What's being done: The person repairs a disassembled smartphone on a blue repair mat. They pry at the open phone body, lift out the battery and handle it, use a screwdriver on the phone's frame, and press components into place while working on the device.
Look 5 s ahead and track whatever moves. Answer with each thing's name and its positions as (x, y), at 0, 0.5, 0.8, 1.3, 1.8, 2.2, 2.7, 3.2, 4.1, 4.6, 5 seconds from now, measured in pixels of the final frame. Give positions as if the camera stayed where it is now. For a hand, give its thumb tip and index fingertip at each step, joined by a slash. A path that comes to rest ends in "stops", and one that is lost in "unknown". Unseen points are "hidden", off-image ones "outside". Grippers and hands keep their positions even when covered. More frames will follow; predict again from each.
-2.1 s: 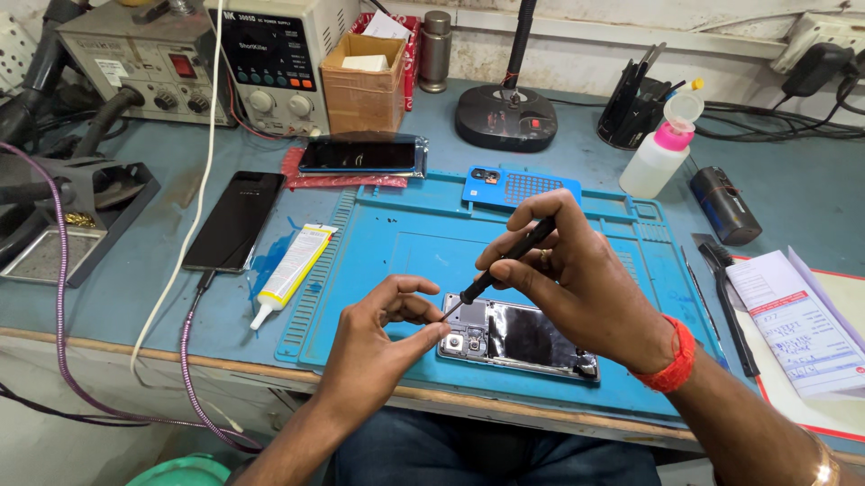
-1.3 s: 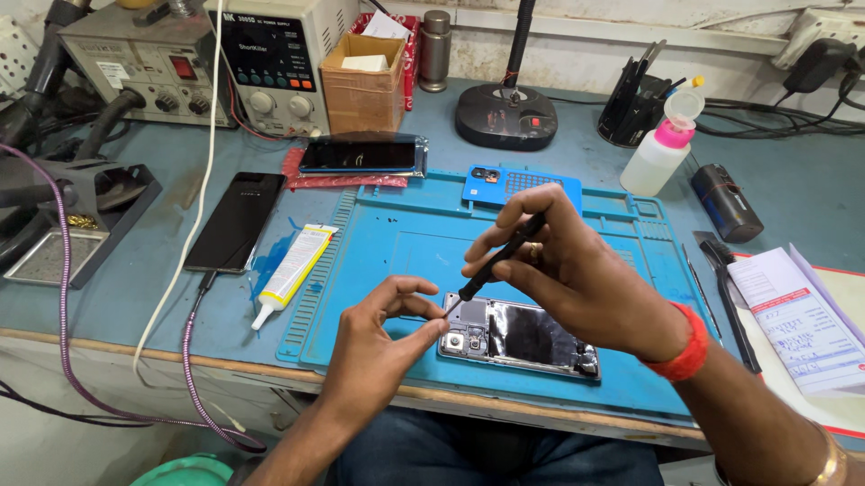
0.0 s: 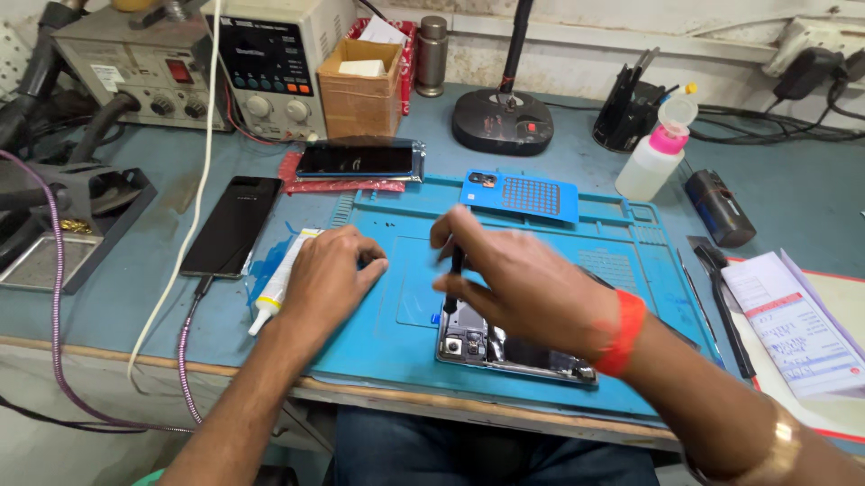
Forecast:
black precision screwdriver: (454, 275) (459, 273) (462, 274) (459, 275) (478, 269) (482, 266) (475, 283) (463, 303) (454, 310) (462, 288) (454, 304)
left hand: (384, 266)/(378, 262) (385, 277)/(377, 273) (419, 310)/(412, 290) (434, 333)/(425, 305) (439, 336)/(429, 306) (440, 336)/(429, 309) (442, 349)/(435, 317) (429, 363)/(432, 328) (379, 224)/(371, 216) (399, 264)/(393, 261) (413, 336)/(415, 309)
right hand: (433, 283)/(432, 246) (441, 281)/(454, 245) (445, 284)/(462, 249) (449, 285)/(458, 252) (473, 273)/(489, 239) (476, 272)/(489, 232) (468, 299)/(474, 262) (462, 318)/(457, 281) (436, 324)/(428, 290) (439, 298)/(452, 258) (441, 319)/(433, 287)

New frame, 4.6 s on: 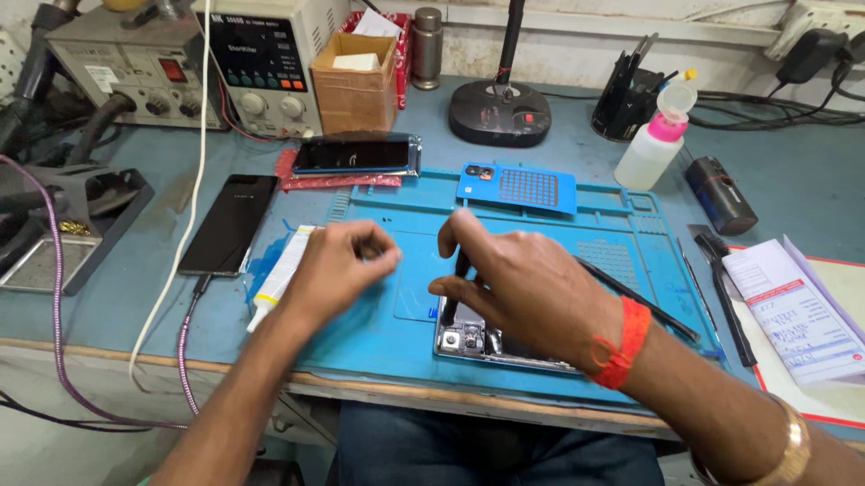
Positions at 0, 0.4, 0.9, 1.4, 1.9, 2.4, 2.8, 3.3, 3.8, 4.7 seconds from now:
black precision screwdriver: (457, 281) (448, 298) (455, 292) (452, 299) (485, 282) (515, 283) (514, 294) (501, 298) (503, 294) (502, 286)
left hand: (396, 258)/(390, 255) (411, 330)/(412, 303) (414, 332)/(416, 303) (419, 339)/(418, 306) (437, 353)/(435, 311) (465, 346)/(461, 302) (459, 365)/(483, 314) (440, 342)/(457, 306) (384, 224)/(375, 209) (387, 231)/(374, 228)
right hand: (434, 291)/(446, 251) (435, 313)/(427, 280) (439, 306)/(443, 264) (437, 313)/(443, 279) (479, 287)/(492, 244) (518, 289)/(525, 249) (512, 306)/(514, 271) (502, 311)/(489, 270) (485, 307)/(482, 268) (484, 308)/(487, 273)

